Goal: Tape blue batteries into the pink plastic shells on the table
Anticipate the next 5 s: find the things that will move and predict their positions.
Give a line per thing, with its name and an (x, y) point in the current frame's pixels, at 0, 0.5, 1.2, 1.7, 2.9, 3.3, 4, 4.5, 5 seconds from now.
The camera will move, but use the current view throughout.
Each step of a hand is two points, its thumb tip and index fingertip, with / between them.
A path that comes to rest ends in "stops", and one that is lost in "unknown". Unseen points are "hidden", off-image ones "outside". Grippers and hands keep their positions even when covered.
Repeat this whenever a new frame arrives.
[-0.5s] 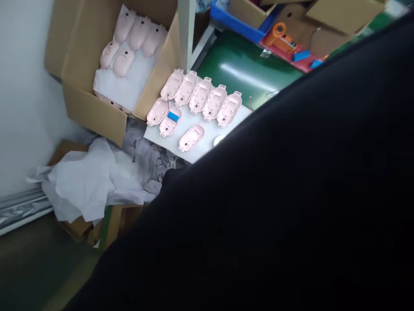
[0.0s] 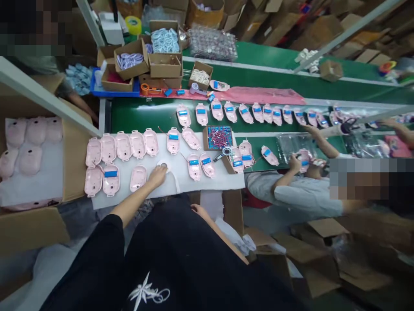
white tape roll: (163, 168) (163, 170) (163, 174) (171, 175) (183, 172) (184, 168) (178, 170) (174, 172) (175, 163)
blue battery: hidden hidden hidden (221, 134) (198, 162) (198, 161) (197, 167) (241, 137) (245, 147)

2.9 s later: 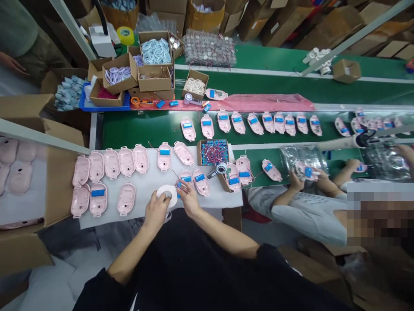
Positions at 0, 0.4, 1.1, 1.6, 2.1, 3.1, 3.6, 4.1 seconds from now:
white tape roll: (167, 195) (168, 191) (159, 197) (157, 195) (163, 181) (152, 186) stops
pink plastic shell: (184, 153) (184, 153) (184, 153) (184, 153) (184, 153) (178, 182) (189, 176) (186, 134)
blue battery: (182, 186) (182, 185) (177, 194) (217, 168) (221, 181) (181, 183) (189, 175) (186, 129)
left hand: (164, 203)/(170, 199) (161, 200)/(171, 196) (153, 205)/(163, 199) (152, 204)/(159, 197) (166, 180)/(166, 175) (176, 196)/(179, 181) (180, 187)/(180, 178) (153, 196)/(154, 190)
right hand: (175, 189)/(178, 181) (177, 189)/(177, 181) (173, 200)/(179, 186) (211, 182)/(210, 171) (238, 181)/(220, 167) (187, 189)/(181, 183) (194, 173)/(190, 172) (186, 134)/(188, 134)

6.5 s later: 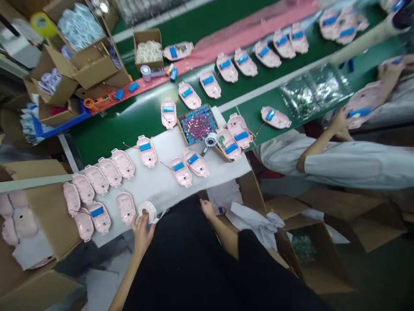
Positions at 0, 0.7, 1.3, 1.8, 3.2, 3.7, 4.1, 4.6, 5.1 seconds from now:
white tape roll: (147, 212) (140, 211) (141, 198) (142, 194) (140, 190) (142, 202) (140, 198) (138, 201) (137, 206)
pink plastic shell: (168, 113) (168, 113) (168, 113) (168, 98) (184, 89) stops
pink plastic shell: (181, 172) (163, 165) (131, 86) (131, 86) (131, 86) (131, 86) (145, 95) (164, 101) (164, 101)
pink plastic shell: (196, 163) (196, 163) (196, 163) (196, 163) (172, 166) (128, 109) (139, 110) stops
pink plastic shell: (147, 151) (147, 151) (147, 151) (147, 151) (147, 151) (147, 151) (147, 151) (144, 154) (127, 131)
blue battery: (168, 109) (168, 109) (168, 109) (167, 94) (186, 85) stops
left hand: (151, 222)/(149, 214) (146, 218)/(144, 210) (148, 206)/(145, 202) (148, 202)/(145, 199) (145, 197)/(143, 192) (149, 208)/(146, 206) (148, 205)/(144, 203) (146, 206)/(142, 204) (145, 209)/(142, 207)

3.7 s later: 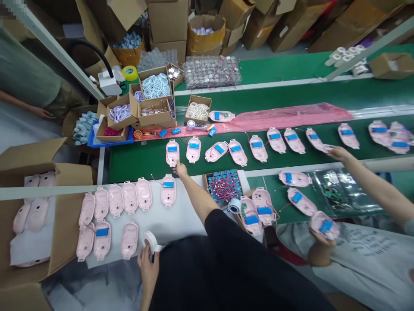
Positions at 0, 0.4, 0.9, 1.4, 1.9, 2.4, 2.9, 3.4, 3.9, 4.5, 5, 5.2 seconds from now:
white tape roll: (150, 242) (151, 237) (148, 239) (146, 244) (135, 224) (162, 218) (155, 238) (153, 238) (143, 242) (139, 245) (142, 251) (142, 251)
pink plastic shell: (193, 149) (193, 153) (205, 158) stops
pink plastic shell: (172, 153) (182, 159) stops
pink plastic shell: (168, 190) (168, 190) (168, 191) (162, 166) (167, 161) stops
blue battery: hidden hidden hidden hidden hidden hidden hidden hidden (176, 217) (169, 224) (150, 263) (144, 272)
left hand: (155, 251)/(150, 246) (154, 247)/(150, 241) (152, 248)/(148, 241) (150, 251)/(146, 245) (136, 236)/(136, 229) (162, 234)/(161, 223) (162, 255)/(157, 246) (155, 254)/(152, 243) (144, 258)/(142, 248) (139, 260)/(141, 250) (134, 267)/(145, 258) (134, 269)/(145, 258)
right hand: (179, 161)/(178, 163) (191, 163)/(186, 167) (175, 182)/(179, 189) (168, 173)/(166, 178) (145, 226)/(147, 226) (178, 253)/(178, 250) (233, 178)/(226, 173) (251, 173)/(244, 170) (177, 202)/(178, 200) (170, 224)/(172, 213) (152, 255)/(157, 233) (149, 263)/(149, 240)

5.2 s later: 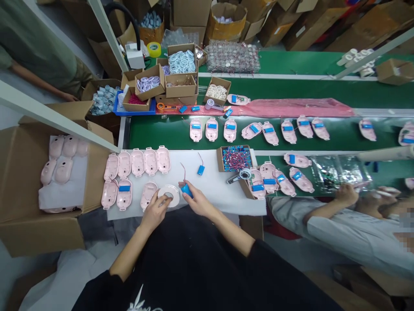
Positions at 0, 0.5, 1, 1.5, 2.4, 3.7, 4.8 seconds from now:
white tape roll: (169, 195) (170, 198) (176, 185) (176, 185) (173, 182) (156, 196) (137, 200)
pink plastic shell: (148, 196) (148, 196) (148, 196) (148, 196) (190, 131) (204, 133) (204, 133)
blue battery: (186, 191) (185, 190) (155, 187) (149, 192) (191, 128) (206, 130) (206, 130)
blue battery: (201, 170) (201, 170) (201, 170) (201, 170) (201, 170) (169, 192) (161, 156)
left hand: (164, 205)/(173, 199) (175, 209)/(176, 200) (169, 204)/(170, 198) (146, 204)/(144, 199) (175, 189)/(177, 184) (151, 204)/(163, 197) (144, 206)/(143, 201)
right hand: (181, 195)/(180, 182) (185, 184)/(186, 182) (154, 191)/(152, 183) (151, 194)/(148, 192) (185, 145)/(185, 141) (167, 196)/(166, 185) (165, 159)/(159, 157)

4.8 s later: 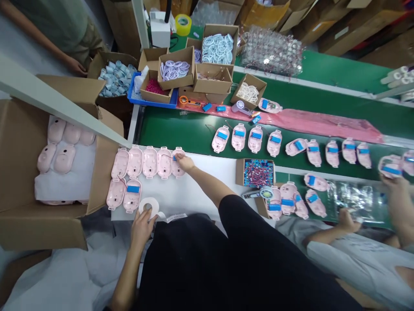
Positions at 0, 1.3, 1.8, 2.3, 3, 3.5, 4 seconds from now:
white tape roll: (149, 207) (183, 180) (190, 189) (194, 203) (194, 208) (150, 206) (135, 215)
pink plastic shell: (178, 163) (223, 135) stops
blue battery: (177, 157) (223, 132) stops
blue battery: hidden hidden hidden (232, 231) (214, 207) (174, 159) (164, 161)
left hand: (157, 216)/(155, 209) (189, 189)/(185, 181) (193, 198)/(193, 189) (188, 211)/(196, 204) (187, 218)/(201, 212) (151, 216)/(156, 207) (134, 224)/(138, 216)
right hand: (181, 162)/(174, 158) (253, 165)/(250, 160) (289, 156)/(281, 160) (237, 241)/(229, 225) (212, 209)/(206, 207) (171, 161)/(173, 156) (164, 161)/(163, 160)

